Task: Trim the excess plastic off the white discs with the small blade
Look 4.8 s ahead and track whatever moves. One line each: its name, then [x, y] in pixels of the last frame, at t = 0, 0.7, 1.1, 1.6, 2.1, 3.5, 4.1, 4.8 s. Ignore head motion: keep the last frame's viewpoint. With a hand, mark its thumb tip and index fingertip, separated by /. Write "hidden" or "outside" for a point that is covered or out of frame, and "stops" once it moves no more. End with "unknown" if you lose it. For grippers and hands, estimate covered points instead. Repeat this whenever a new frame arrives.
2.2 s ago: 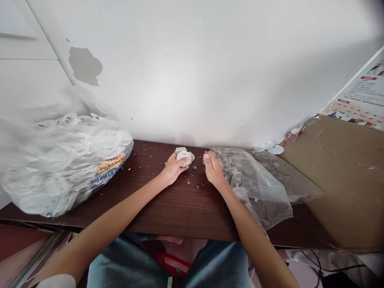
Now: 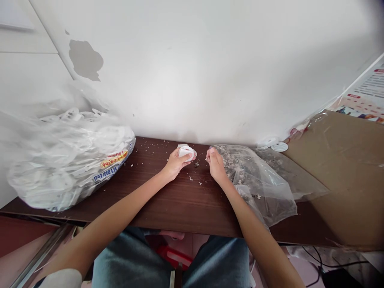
white plastic disc: [186, 154] [190, 161] [192, 164] [194, 166] [194, 164] [196, 166] [194, 165] [199, 163]
small purple-handled blade: hidden [201, 164] [204, 160] [205, 152] [200, 155] [200, 157] [200, 156] [203, 154]
left hand: [194, 154]/[190, 150] [191, 165]/[195, 154] [189, 167]/[195, 150] [189, 167]/[198, 154] [190, 165]/[191, 160] [190, 166]/[190, 161] [189, 167]/[190, 162] [195, 166]/[195, 160]

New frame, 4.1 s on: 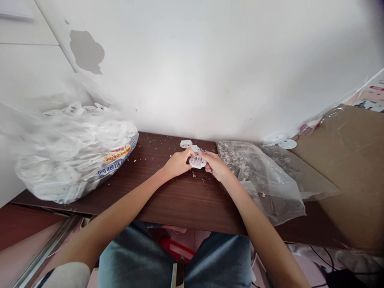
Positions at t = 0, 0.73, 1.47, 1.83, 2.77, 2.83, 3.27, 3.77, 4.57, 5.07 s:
white plastic disc: [197, 162] [202, 159] [203, 156] [204, 157] [201, 160] [200, 161] [199, 161] [191, 146] [194, 150] [194, 151]
left hand: [192, 163]/[193, 158] [198, 162]/[198, 156] [197, 158]/[196, 157] [197, 160]/[198, 158] [197, 162]/[198, 155] [196, 162]/[198, 156] [195, 161]/[197, 157] [197, 151]/[196, 150] [197, 156]/[196, 155] [197, 158]/[198, 157]
right hand: [197, 153]/[200, 159] [200, 152]/[204, 156] [203, 151]/[208, 155] [203, 151]/[207, 155] [202, 151]/[205, 156] [200, 152]/[204, 156] [199, 152]/[204, 157] [204, 148]/[204, 155] [200, 158]/[202, 162] [200, 160]/[202, 162]

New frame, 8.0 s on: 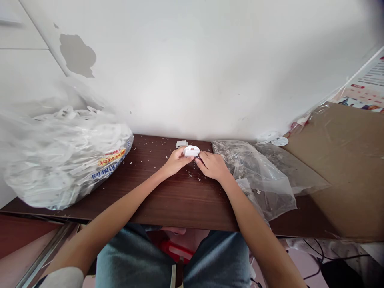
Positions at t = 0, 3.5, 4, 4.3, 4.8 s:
small purple-handled blade: [199, 158] [189, 160] [213, 146] [209, 147] [216, 146]
left hand: [195, 157]/[195, 151] [116, 100]/[92, 81] [185, 147]/[184, 140] [185, 145]/[184, 139] [183, 144]/[184, 139]
right hand: [197, 160]/[200, 160] [188, 161]/[189, 162] [209, 145]/[208, 148] [206, 147]/[204, 150] [213, 148]/[211, 145]

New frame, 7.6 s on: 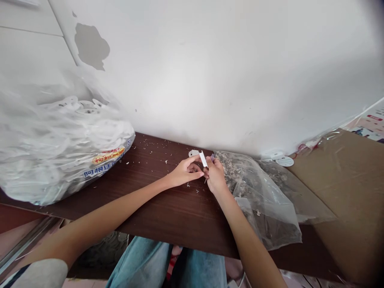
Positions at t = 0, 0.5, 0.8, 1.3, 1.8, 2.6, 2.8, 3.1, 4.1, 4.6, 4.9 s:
white plastic disc: [203, 159] [203, 159] [201, 160] [202, 159] [204, 175] [210, 165] [204, 164] [203, 164] [195, 161] [192, 157] [189, 165]
small purple-handled blade: [213, 158] [207, 171] [205, 171] [208, 166] [211, 161] [224, 157] [222, 157] [226, 156] [209, 157] [211, 158] [206, 160]
left hand: [205, 175]/[207, 158] [202, 173]/[202, 168] [201, 171]/[201, 169] [198, 169]/[200, 172] [202, 179]/[201, 183] [199, 169]/[195, 175] [199, 170]/[199, 164] [203, 166]/[203, 158] [197, 156]/[199, 158] [191, 151]/[196, 161] [190, 152]/[192, 167]
right hand: [206, 156]/[207, 160] [201, 164]/[204, 167] [200, 163]/[203, 166] [197, 163]/[201, 166] [204, 157]/[206, 162] [220, 155]/[220, 157] [217, 155]/[218, 156] [220, 152]/[221, 157] [200, 158]/[200, 157] [202, 156]/[202, 156] [197, 160]/[197, 157]

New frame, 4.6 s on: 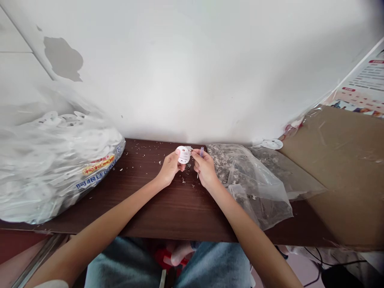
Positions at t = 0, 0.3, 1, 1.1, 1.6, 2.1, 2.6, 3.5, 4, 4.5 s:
white plastic disc: [183, 154] [181, 163] [180, 166] [180, 167] [180, 167] [180, 167] [181, 167] [181, 166] [181, 167] [182, 163]
small purple-handled blade: [202, 152] [196, 155] [192, 159] [192, 159] [192, 162] [191, 162] [190, 162] [190, 163] [190, 159] hidden
left hand: [180, 149]/[188, 158] [179, 149]/[185, 164] [181, 152]/[181, 164] [181, 152]/[181, 165] [181, 152]/[185, 163] unknown
right hand: [192, 152]/[193, 152] [188, 156]/[188, 154] [183, 161]/[182, 159] [184, 161]/[183, 159] [185, 163]/[184, 161] stops

